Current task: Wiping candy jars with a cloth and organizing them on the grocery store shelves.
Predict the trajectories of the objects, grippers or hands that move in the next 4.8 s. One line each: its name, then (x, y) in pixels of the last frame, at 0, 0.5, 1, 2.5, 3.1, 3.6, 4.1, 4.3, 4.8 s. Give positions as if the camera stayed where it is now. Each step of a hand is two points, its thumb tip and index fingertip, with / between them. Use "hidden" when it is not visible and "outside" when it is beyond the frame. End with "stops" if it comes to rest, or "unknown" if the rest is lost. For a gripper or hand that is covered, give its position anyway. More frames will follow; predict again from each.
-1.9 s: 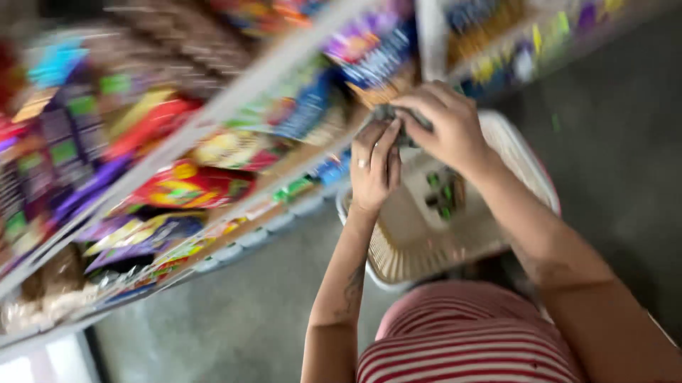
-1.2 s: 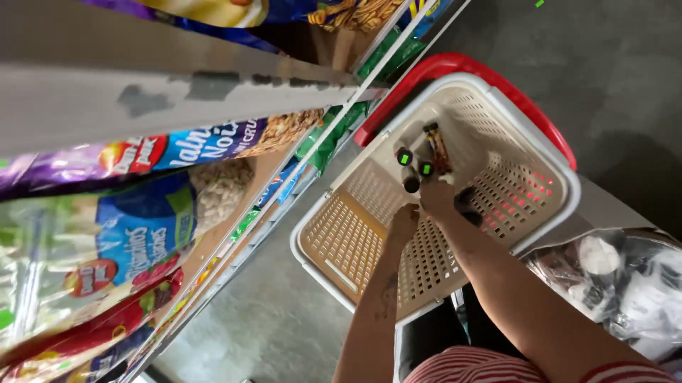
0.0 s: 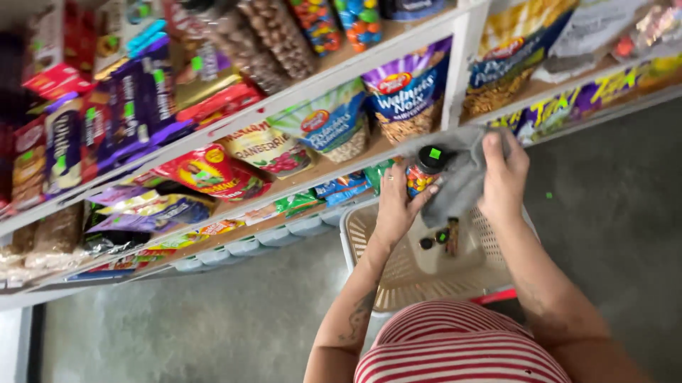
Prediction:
black-lidded jar of colorful candies: (423, 173) (414, 158) (406, 155) (398, 171) (383, 168) (416, 174) (398, 165) (395, 165) (396, 159)
gray cloth: (460, 176) (436, 180) (444, 175) (451, 200) (448, 199) (473, 204) (452, 207) (440, 202) (433, 211)
small green price sticker: (435, 153) (421, 131) hidden hidden hidden hidden (429, 155) (415, 160) (411, 165)
left hand: (437, 191)/(414, 161) (399, 171)/(402, 149) (389, 166)/(396, 141) (424, 181)/(403, 157) (414, 171)/(393, 155) (434, 193)/(411, 155) (373, 165)/(388, 140) (367, 168)/(388, 141) (410, 169)/(394, 141)
right hand: (485, 138)/(481, 141) (441, 147)/(450, 116) (461, 146)/(450, 132) (426, 166)/(421, 150) (430, 173)/(429, 163) (435, 177)/(433, 169) (429, 164)/(432, 152) (422, 165)/(428, 156) (416, 170)/(423, 174)

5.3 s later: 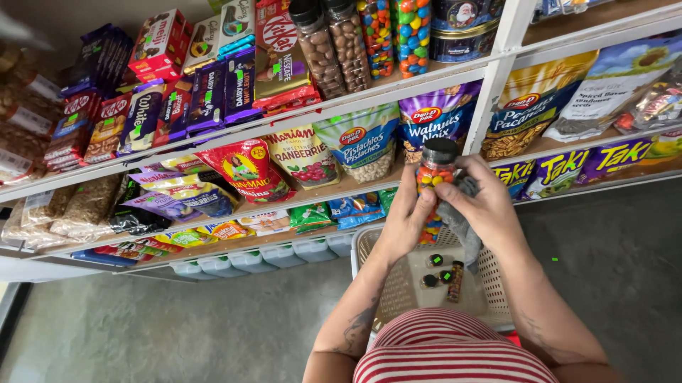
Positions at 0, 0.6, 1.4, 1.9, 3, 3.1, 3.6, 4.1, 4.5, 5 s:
black-lidded jar of colorful candies: (434, 183) (425, 184) (413, 213) (422, 198) (424, 176) (415, 162) (413, 149) (415, 154) (394, 136) (395, 134)
gray cloth: (460, 218) (451, 217) (418, 173) (444, 179) (445, 178) (437, 199) (428, 198) (437, 180) (412, 185) (418, 169)
small green price sticker: (432, 184) (427, 186) hidden hidden hidden (412, 155) (417, 145) (404, 137) (393, 131) (395, 131)
left hand: (432, 187)/(434, 168) (414, 181)/(419, 156) (403, 155)/(412, 153) (418, 165)/(428, 147) (407, 151)/(421, 140) (397, 142)/(407, 135) (407, 156)/(410, 138) (404, 153)/(415, 137) (380, 142)/(394, 128) (386, 139)/(388, 119)
right hand: (437, 188)/(443, 166) (441, 178)/(434, 162) (417, 199)/(415, 166) (417, 146)/(411, 138) (451, 138)/(440, 106) (435, 156)/(417, 137) (433, 163)/(420, 148) (439, 137)/(437, 122) (413, 181)/(424, 145) (415, 166)/(417, 127)

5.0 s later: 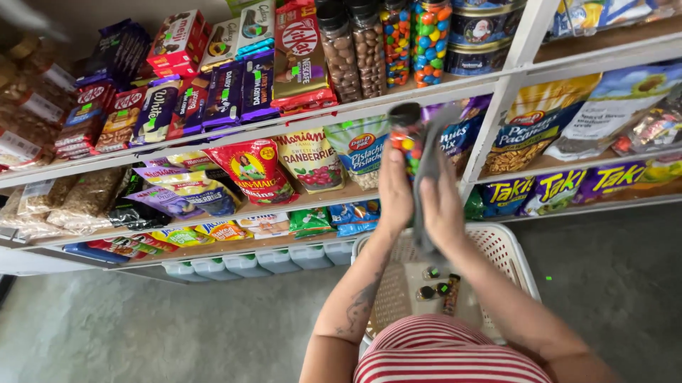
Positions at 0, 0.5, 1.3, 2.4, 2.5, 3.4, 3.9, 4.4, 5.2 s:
black-lidded jar of colorful candies: (407, 147) (407, 147) (414, 170) (411, 171) (420, 175) (410, 167) (405, 157) (413, 170) (428, 189)
gray cloth: (428, 181) (442, 190) (441, 170) (421, 218) (432, 203) (419, 206) (411, 247) (450, 186) (458, 173)
small green price sticker: (408, 144) hidden hidden (411, 158) (421, 164) (406, 153) (403, 155) (414, 164) (431, 194)
left hand: (400, 150)/(401, 132) (408, 159)/(393, 134) (398, 157)/(405, 140) (403, 150)/(408, 141) (412, 152)/(416, 144) (401, 145)/(407, 137) (389, 154)/(394, 138) (397, 163)/(400, 148) (420, 184)/(426, 157)
right hand: (426, 178)/(429, 141) (423, 190)/(454, 159) (445, 177)/(450, 143) (426, 196)/(425, 162) (436, 179)/(430, 151) (433, 201)/(432, 165) (424, 180)/(424, 168) (459, 157)/(450, 150) (455, 161)/(439, 158)

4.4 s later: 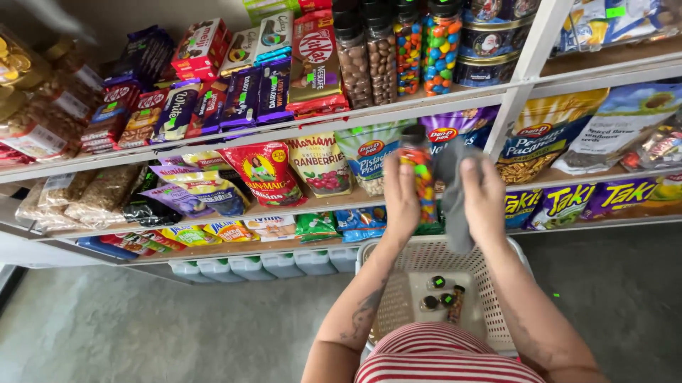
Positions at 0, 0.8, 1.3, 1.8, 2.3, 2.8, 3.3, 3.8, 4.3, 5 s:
black-lidded jar of colorful candies: (420, 176) (435, 193) (414, 159) (399, 155) (409, 155) (422, 166) (434, 178) (438, 184) (418, 162) (405, 156)
gray cloth: (456, 191) (464, 178) (429, 185) (421, 215) (454, 201) (445, 219) (455, 206) (458, 211) (433, 223) (421, 250)
small green price sticker: (421, 169) (437, 199) (418, 164) (397, 149) (400, 138) (422, 159) (435, 167) (438, 175) (410, 159) (408, 159)
left hand: (404, 168)/(408, 154) (427, 188)/(433, 163) (405, 161)/(416, 148) (384, 151)/(393, 140) (382, 140)/(381, 134) (405, 154)/(412, 150) (417, 164)/(428, 158) (425, 169)/(434, 160) (400, 150)/(404, 141) (392, 158)/(386, 133)
right hand: (465, 163)/(457, 156) (461, 166)/(446, 163) (426, 188)/(435, 152) (420, 201)/(427, 175) (438, 204)/(451, 189) (445, 177)/(438, 146) (471, 155)/(457, 135) (464, 152)/(467, 126) (438, 178)/(440, 153) (431, 193)/(420, 187)

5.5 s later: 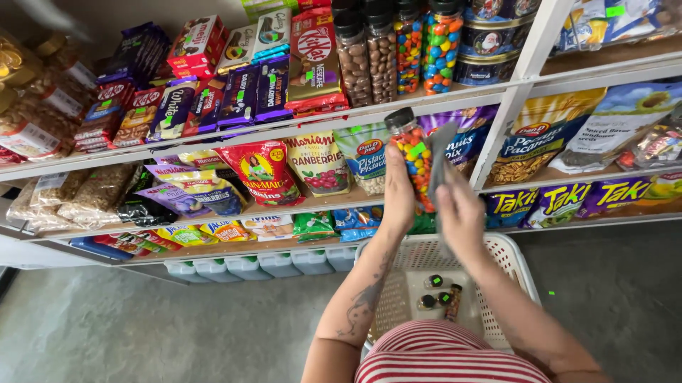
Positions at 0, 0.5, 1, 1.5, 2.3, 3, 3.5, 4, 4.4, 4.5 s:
black-lidded jar of colorful candies: (413, 160) (415, 157) (430, 207) (410, 165) (417, 174) (408, 160) (431, 119) (443, 46) (431, 58) (429, 55)
gray cloth: (441, 170) (422, 226) (457, 198) (412, 241) (460, 198) (425, 226) (471, 194) (466, 137) (453, 149) (457, 153)
small green price sticker: (417, 150) (418, 159) (413, 162) (408, 166) (409, 163) (410, 160) (432, 129) (440, 62) (429, 74) (427, 71)
left hand: (393, 148)/(398, 135) (407, 154)/(411, 149) (434, 177)/(446, 168) (395, 149)/(390, 137) (411, 181)/(412, 155) (402, 160)/(407, 145) (445, 148)/(420, 119) (442, 79)/(416, 31) (425, 87)/(412, 62) (424, 88)/(408, 66)
right hand: (446, 188)/(436, 170) (432, 184)/(433, 151) (453, 164)/(447, 146) (429, 198)/(421, 178) (475, 174)/(456, 172) (415, 199)/(427, 164) (454, 163)/(472, 161) (440, 85)/(453, 63) (432, 96)/(445, 85) (432, 96)/(445, 84)

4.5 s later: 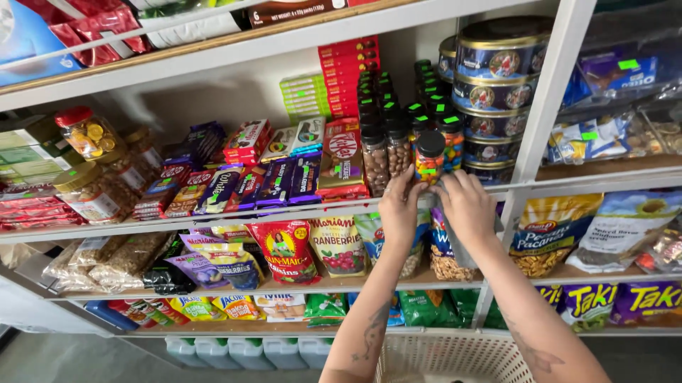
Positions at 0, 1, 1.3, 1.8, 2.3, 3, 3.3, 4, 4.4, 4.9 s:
black-lidded jar of colorful candies: (429, 160) (424, 160) (424, 157) (423, 154) (420, 154) stops
gray cloth: (458, 239) (450, 247) (446, 239) (448, 251) (449, 255) (450, 254) (449, 256) (446, 254) (446, 255) (453, 277)
small green price sticker: (428, 171) (423, 167) (424, 161) (423, 162) (420, 158) (419, 155) (416, 155) (417, 155) (418, 154) (416, 149)
left hand: (426, 184)/(413, 167) (422, 188)/(415, 189) (421, 197)/(419, 177) (412, 195)/(421, 177) (417, 198)/(419, 173) (418, 203)/(416, 170) (417, 202)/(414, 171) (417, 200)/(418, 173) (421, 203)/(418, 172) (435, 263)/(446, 241)
right hand: (434, 190)/(444, 181) (432, 195)/(446, 196) (438, 203)/(441, 197) (439, 210)/(428, 187) (437, 207)/(427, 188) (432, 211)/(424, 179) (431, 212)/(422, 182) (433, 212)/(426, 178) (433, 213)/(426, 182) (450, 268)/(448, 246)

